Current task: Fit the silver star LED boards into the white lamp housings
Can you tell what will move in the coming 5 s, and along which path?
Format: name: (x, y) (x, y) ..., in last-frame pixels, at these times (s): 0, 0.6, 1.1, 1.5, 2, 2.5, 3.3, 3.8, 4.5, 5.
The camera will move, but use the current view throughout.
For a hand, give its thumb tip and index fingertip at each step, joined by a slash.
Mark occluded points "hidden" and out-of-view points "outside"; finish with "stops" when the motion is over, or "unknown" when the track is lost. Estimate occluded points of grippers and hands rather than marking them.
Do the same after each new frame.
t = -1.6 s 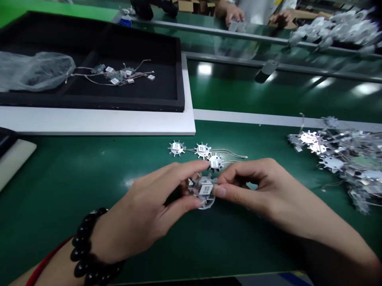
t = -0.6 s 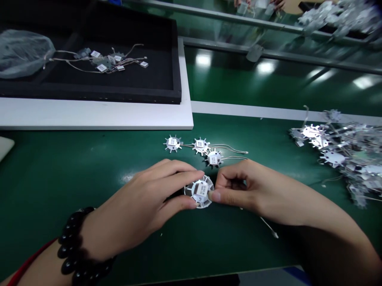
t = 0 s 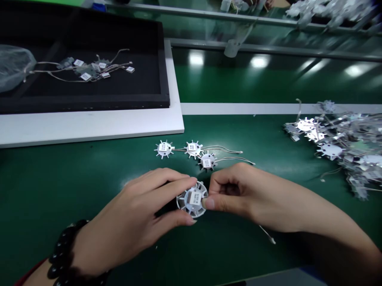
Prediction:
white round lamp housing: (192, 199) (189, 204) (190, 196) (185, 193) (188, 201) (177, 195) (181, 211) (184, 221) (185, 218) (185, 218)
silver star LED board: (195, 199) (192, 201) (189, 194) (189, 193) (192, 205) (182, 195) (211, 148) (262, 118) (210, 139) (212, 137)
left hand: (191, 214)/(198, 187) (201, 233)/(198, 184) (191, 219)/(192, 186) (189, 215)/(191, 161) (195, 226)/(199, 170) (181, 211)/(181, 156) (175, 234)/(197, 182) (188, 262)/(200, 195) (102, 72)/(96, 58) (120, 63)/(114, 63)
right hand: (200, 207)/(221, 215) (200, 201)/(210, 204) (194, 195)/(211, 200) (184, 216)/(181, 182) (192, 225)/(183, 195) (177, 225)/(171, 181) (204, 167)/(202, 138) (249, 132)/(247, 111) (223, 124)/(215, 122) (221, 124)/(213, 125)

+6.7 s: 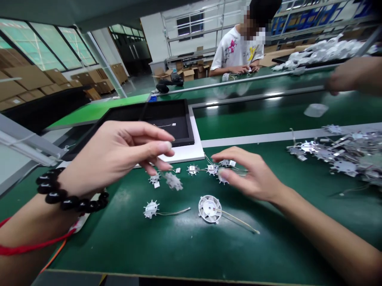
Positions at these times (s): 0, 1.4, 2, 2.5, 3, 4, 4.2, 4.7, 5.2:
silver star LED board: (173, 181) (204, 176) (203, 182) (204, 179) (208, 201) (209, 202) (209, 204) (211, 205) (213, 206)
left hand: (175, 147)/(173, 144) (214, 184)/(202, 184) (210, 190)/(201, 188) (211, 188)/(209, 173) (211, 214)/(208, 195) (210, 216)/(214, 197) (207, 225)/(216, 199) (208, 221)/(218, 202) (220, 226)/(220, 202)
right hand: (217, 170)/(212, 161) (218, 179)/(206, 175) (211, 185)/(211, 196) (209, 187)/(213, 193) (214, 208)/(229, 213) (216, 211)/(236, 220) (215, 213)/(237, 220) (217, 216)/(235, 226) (220, 216)/(238, 224)

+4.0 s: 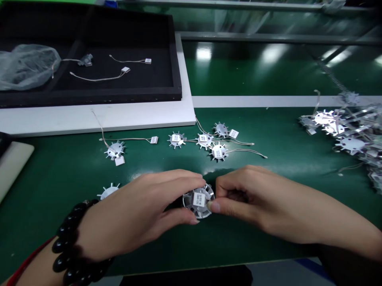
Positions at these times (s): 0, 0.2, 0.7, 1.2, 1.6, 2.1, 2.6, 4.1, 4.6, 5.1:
silver star LED board: (200, 200) (199, 202) (202, 201) (206, 204) (205, 202) (206, 203) (206, 202) (218, 140) stops
silver star LED board: (115, 150) (115, 150) (115, 150) (115, 150) (115, 150) (115, 150) (115, 150) (115, 150) (116, 151) (195, 181)
left hand: (198, 216)/(206, 186) (192, 222)/(209, 190) (194, 216)/(212, 194) (212, 230)/(213, 193) (208, 227)/(213, 186) (211, 227)/(216, 189) (212, 227)/(214, 182) (110, 132)/(116, 132) (111, 146)/(113, 148) (186, 163)/(186, 163)
right hand: (207, 208)/(233, 216) (206, 211)/(235, 217) (209, 214)/(230, 223) (212, 213)/(234, 220) (209, 214)/(232, 218) (211, 212)/(232, 217) (211, 215)/(233, 219) (239, 131)/(237, 135) (230, 139)/(228, 143) (201, 208)/(179, 172)

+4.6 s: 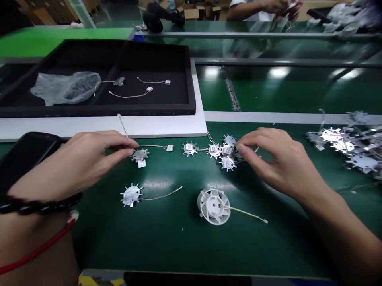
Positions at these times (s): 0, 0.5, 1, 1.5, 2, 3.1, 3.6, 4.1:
silver star LED board: (140, 155) (209, 182) (222, 171) (219, 177) (217, 177) (216, 189) (214, 185) (218, 207)
left hand: (140, 150)/(138, 151) (203, 167)/(204, 166) (224, 186)/(225, 178) (223, 187)/(239, 168) (216, 175)/(221, 166) (222, 196)/(229, 188) (219, 193)/(218, 164) (213, 218)/(219, 199)
right hand: (239, 149)/(237, 153) (215, 206)/(200, 171) (223, 179)/(226, 167) (227, 175)/(224, 169) (223, 188)/(215, 188) (226, 195)/(234, 201) (222, 193)/(228, 200) (226, 207)/(235, 215)

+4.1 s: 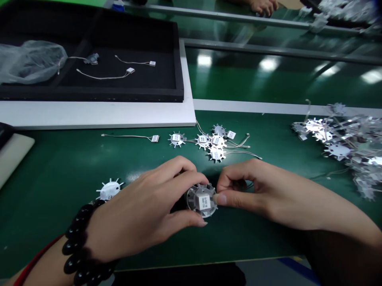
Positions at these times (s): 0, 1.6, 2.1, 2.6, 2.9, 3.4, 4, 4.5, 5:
silver star LED board: (204, 200) (209, 201) (215, 147) (219, 144) hidden hidden hidden hidden hidden
silver star LED board: (110, 190) (110, 190) (105, 196) (111, 195) hidden hidden hidden hidden hidden
left hand: (199, 212)/(205, 193) (217, 222)/(215, 180) (122, 173)/(124, 166) (115, 192)/(103, 193) (158, 157)/(161, 158) (207, 155)/(216, 161) (222, 161)/(228, 151) (219, 152)/(216, 124) (223, 164)/(225, 143)
right hand: (212, 201)/(222, 207) (218, 199)/(232, 206) (221, 144)/(227, 151) (230, 145)/(231, 149) (224, 157)/(216, 162) (228, 166)/(221, 144) (229, 171)/(216, 140) (225, 165)/(216, 145) (225, 162)/(225, 176)

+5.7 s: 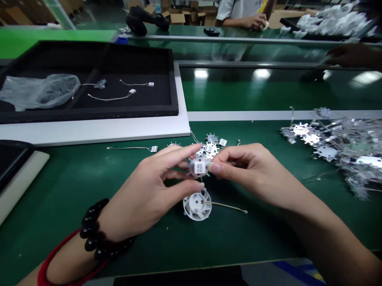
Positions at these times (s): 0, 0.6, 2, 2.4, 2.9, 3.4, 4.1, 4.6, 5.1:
silver star LED board: (199, 165) (201, 206) (201, 205) (201, 205) (206, 157) (205, 154) (205, 154) (205, 154) hidden
wire with white connector: (149, 149) (149, 149) (149, 149) (149, 149) (151, 149) (129, 127) (128, 89) stops
silver star LED board: (100, 84) (100, 84) (100, 84) (100, 84) (100, 84) (100, 84) (100, 81) (96, 23) (212, 148)
left hand: (204, 180)/(206, 144) (185, 214)/(193, 200) (187, 217)/(193, 205) (189, 215)/(196, 200) (156, 150)/(157, 145) (134, 128)/(137, 126) (109, 82)/(106, 77) (80, 19)/outside (209, 148)/(219, 141)
right hand: (204, 171)/(212, 178) (204, 207)/(219, 214) (205, 205)/(221, 216) (204, 206)/(220, 214) (210, 157)/(219, 168) (217, 139)/(220, 150) (219, 138)/(220, 152) (229, 137)/(227, 154) (239, 149)/(221, 139)

